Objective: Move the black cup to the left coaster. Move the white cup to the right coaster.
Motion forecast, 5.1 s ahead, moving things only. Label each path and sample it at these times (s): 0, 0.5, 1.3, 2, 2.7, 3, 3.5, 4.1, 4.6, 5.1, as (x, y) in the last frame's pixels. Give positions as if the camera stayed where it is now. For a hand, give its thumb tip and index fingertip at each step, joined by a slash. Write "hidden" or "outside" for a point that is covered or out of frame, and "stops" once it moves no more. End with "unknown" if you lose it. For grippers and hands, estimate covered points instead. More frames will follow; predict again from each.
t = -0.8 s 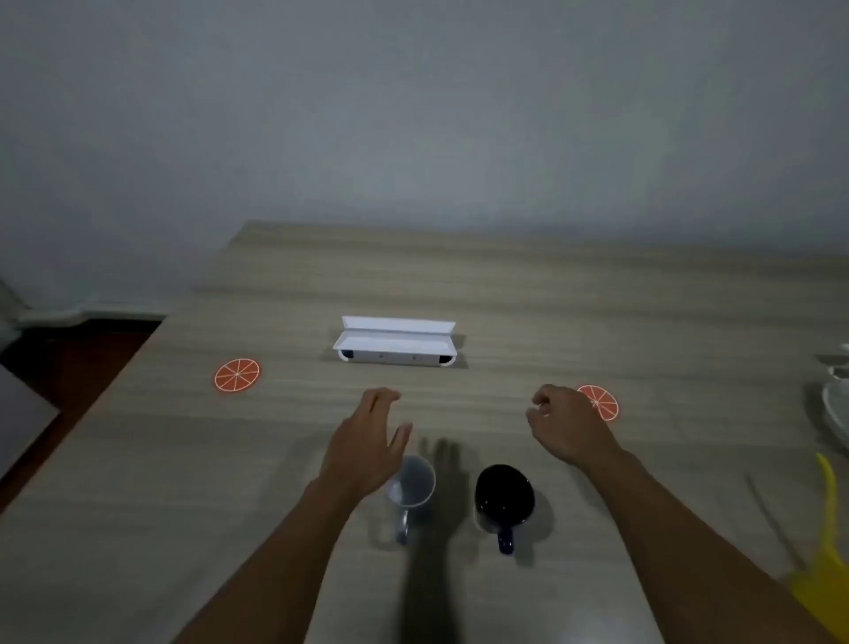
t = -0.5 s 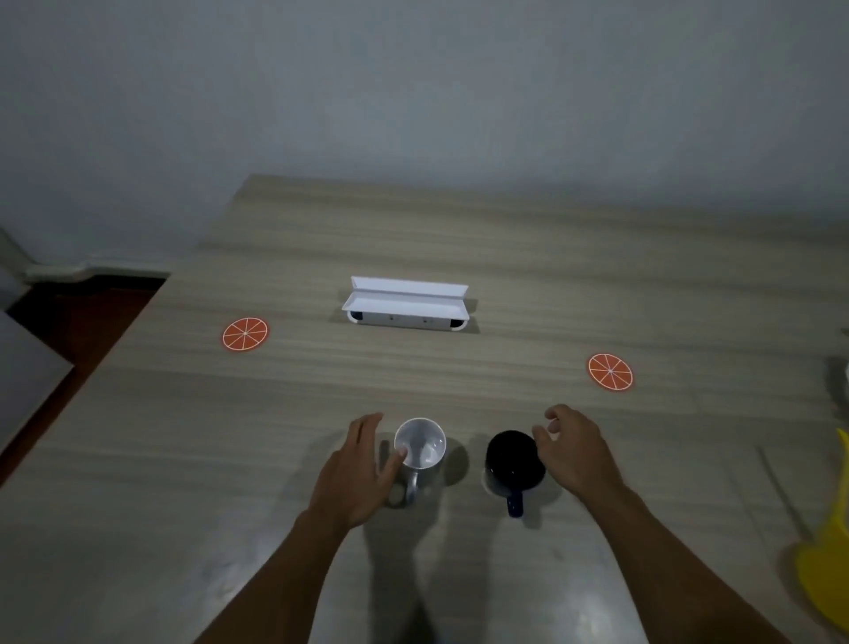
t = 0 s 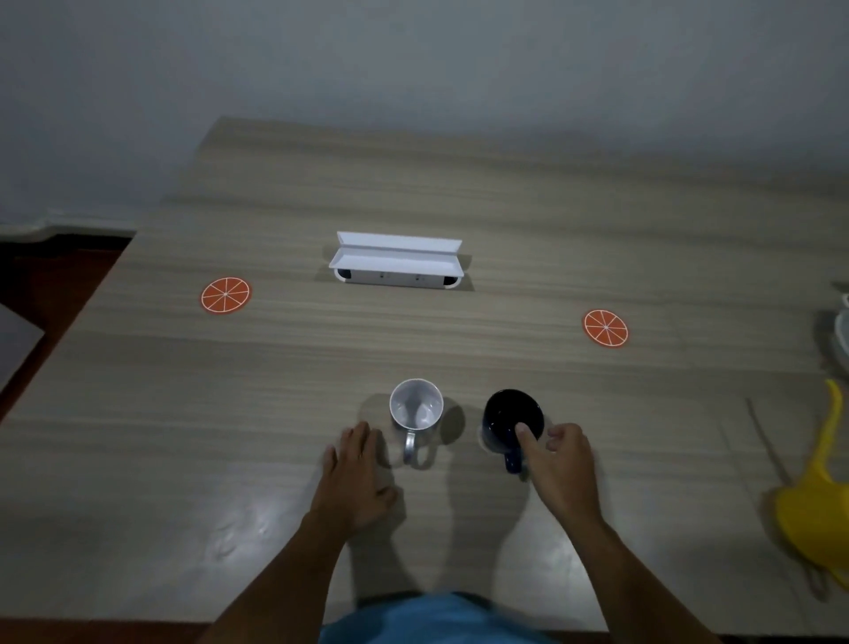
black cup: (512, 424) (512, 424) (498, 393) (378, 324) (257, 289) (235, 270) (225, 267) (217, 271) stops
left hand: (397, 488)/(372, 430) (413, 497)/(374, 425) (387, 467)/(357, 416) (291, 410)/(258, 375) (247, 370)/(219, 340) (246, 369)/(217, 339) (246, 371)/(218, 342) (246, 370)/(218, 342) (264, 384)/(237, 359) (326, 432)/(308, 394)
right hand: (521, 425)/(543, 434) (503, 457)/(509, 480) (509, 413)/(503, 434) (381, 337)/(377, 356) (255, 299)/(246, 313) (231, 279)/(224, 293) (222, 279)/(213, 290) (210, 283)/(222, 283) (355, 359)/(354, 355) (407, 439)/(410, 451)

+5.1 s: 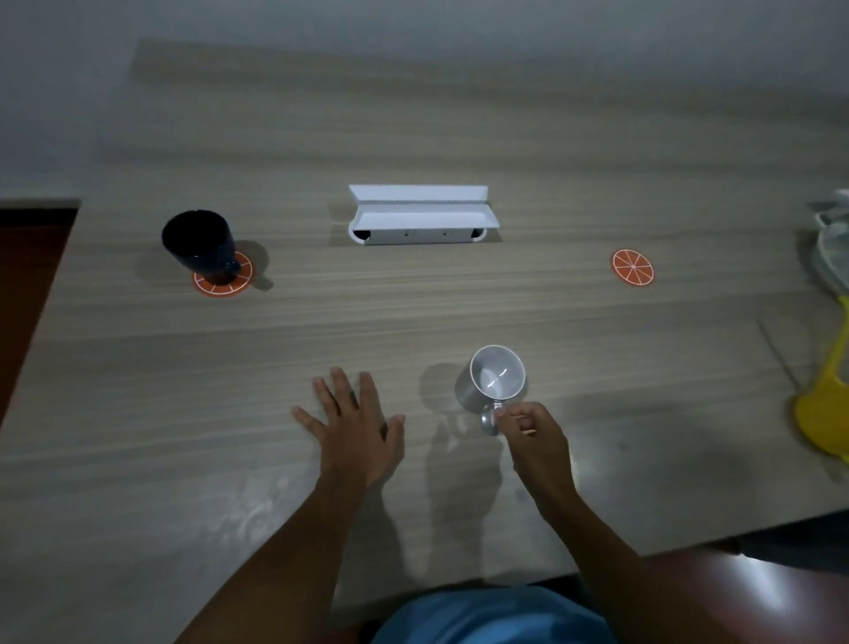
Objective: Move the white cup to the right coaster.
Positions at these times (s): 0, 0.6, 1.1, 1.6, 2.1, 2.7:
white cup: (494, 380) (523, 369) (636, 319) (674, 263) (664, 250) (664, 245)
left hand: (398, 414)/(362, 376) (462, 416)/(441, 380) (563, 364)/(535, 334) (575, 340)/(537, 311) stops
right hand: (499, 410)/(504, 421) (534, 400)/(525, 425) (648, 344)/(638, 367) (678, 285)/(666, 296) (667, 269)/(656, 279) (669, 266)/(657, 276)

